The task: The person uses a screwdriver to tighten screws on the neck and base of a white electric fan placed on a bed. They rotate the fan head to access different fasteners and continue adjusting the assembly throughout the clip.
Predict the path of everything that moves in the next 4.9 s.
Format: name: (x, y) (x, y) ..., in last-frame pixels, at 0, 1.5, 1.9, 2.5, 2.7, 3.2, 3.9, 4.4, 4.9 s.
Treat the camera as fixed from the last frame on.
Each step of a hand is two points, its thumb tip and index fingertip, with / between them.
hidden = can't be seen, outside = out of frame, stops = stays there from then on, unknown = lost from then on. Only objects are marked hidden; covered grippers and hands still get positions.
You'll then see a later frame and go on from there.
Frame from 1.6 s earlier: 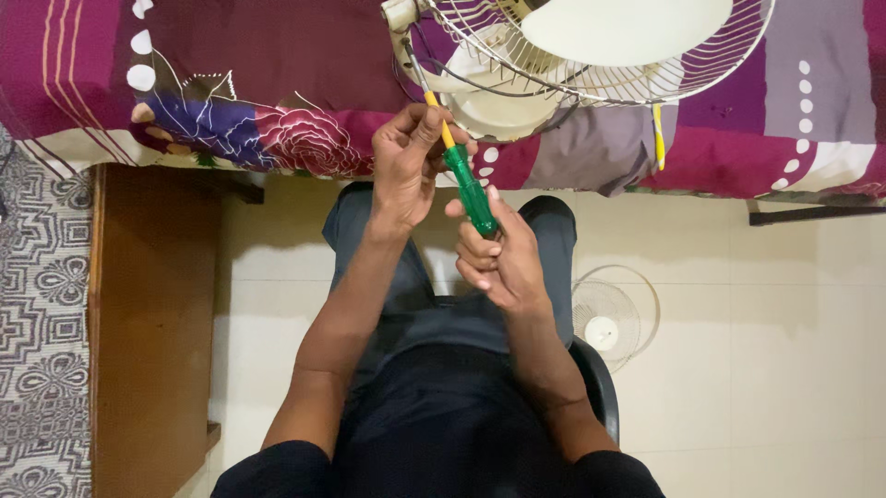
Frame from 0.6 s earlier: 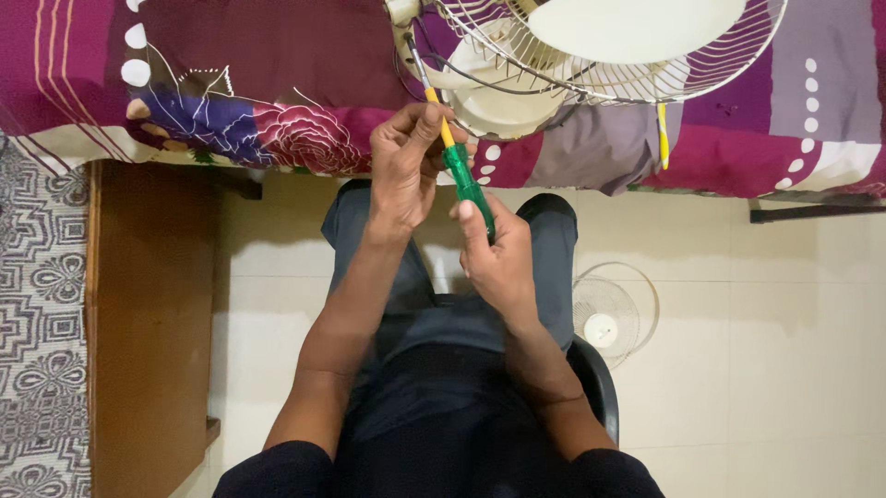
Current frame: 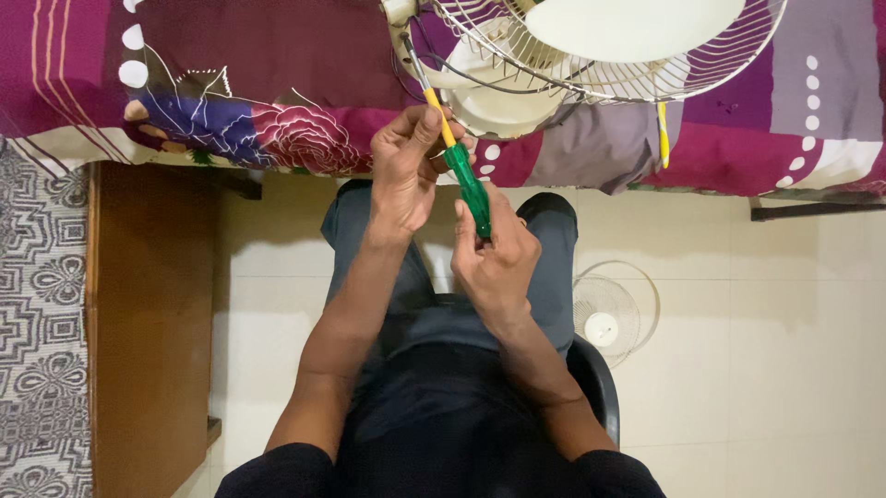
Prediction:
right hand: (460, 204)/(477, 185) (466, 203)/(466, 190) (461, 204)/(478, 181) (470, 211)/(455, 202) (469, 207)/(466, 198) (472, 204)/(471, 193) (461, 204)/(480, 180) (473, 196)/(483, 178) (467, 197)/(485, 174)

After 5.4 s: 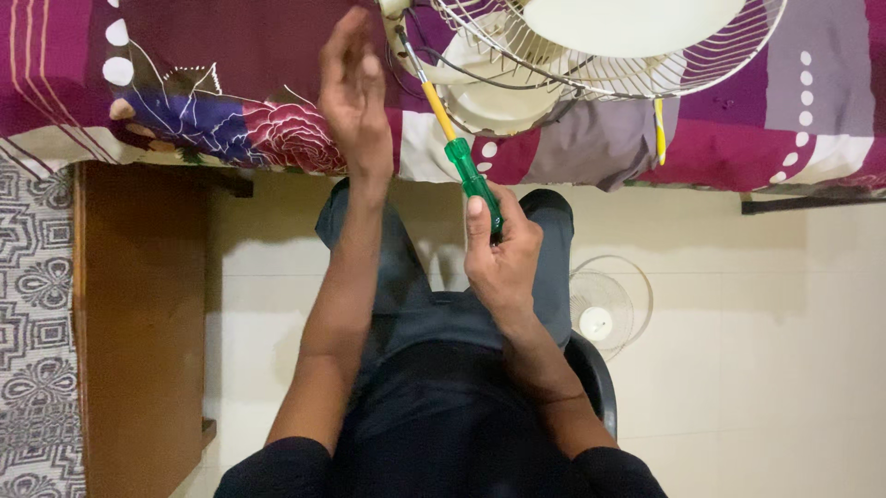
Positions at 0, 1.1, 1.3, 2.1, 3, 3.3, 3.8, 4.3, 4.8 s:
green and yellow screwdriver: (457, 151) (465, 152) (464, 158) (460, 161) (460, 156) (457, 155) (474, 136) (460, 80) (468, 100)
white electric fan: (586, 35) (591, 32) (590, 35) (588, 37) outside stops
left hand: (377, 62)/(365, 26) (411, 66)/(388, 11) (409, 69)/(388, 15) (402, 71)/(389, 22) (434, 105)/(449, 112) (430, 102)/(448, 113) (443, 94)/(459, 89) (444, 63)/(454, 68) (450, 70)/(460, 67)
right hand: (473, 198)/(472, 187) (471, 196)/(492, 174) (487, 199)/(476, 173) (462, 197)/(472, 175) (463, 193)/(477, 166) (468, 204)/(474, 173) (484, 179)/(498, 156) (434, 77)/(449, 58) (452, 124)/(457, 87)

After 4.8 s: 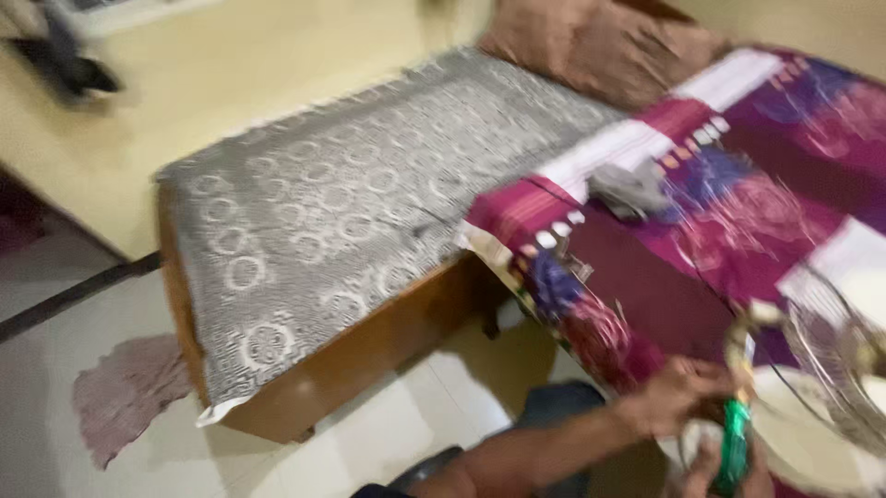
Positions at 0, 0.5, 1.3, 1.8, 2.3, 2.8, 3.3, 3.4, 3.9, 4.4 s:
green and yellow screwdriver: (737, 412) (718, 435) (718, 442) (728, 459) (739, 466) (735, 463) (719, 446) (722, 445) (719, 440) (713, 447)
left hand: (735, 380)/(745, 386) (719, 394)/(728, 415) (719, 403)/(730, 422) (729, 418)/(743, 436) (738, 423)/(755, 443) (736, 421)/(750, 435) (718, 405)/(737, 422) (720, 404)/(739, 421) (719, 402)/(736, 418) (715, 405)/(731, 419)
right hand: (708, 413)/(733, 395) (701, 484)/(708, 492) (699, 497)/(710, 492) outside outside outside (701, 493)/(704, 493) (704, 491)/(714, 492) (697, 489)/(726, 492) outside/(694, 490)

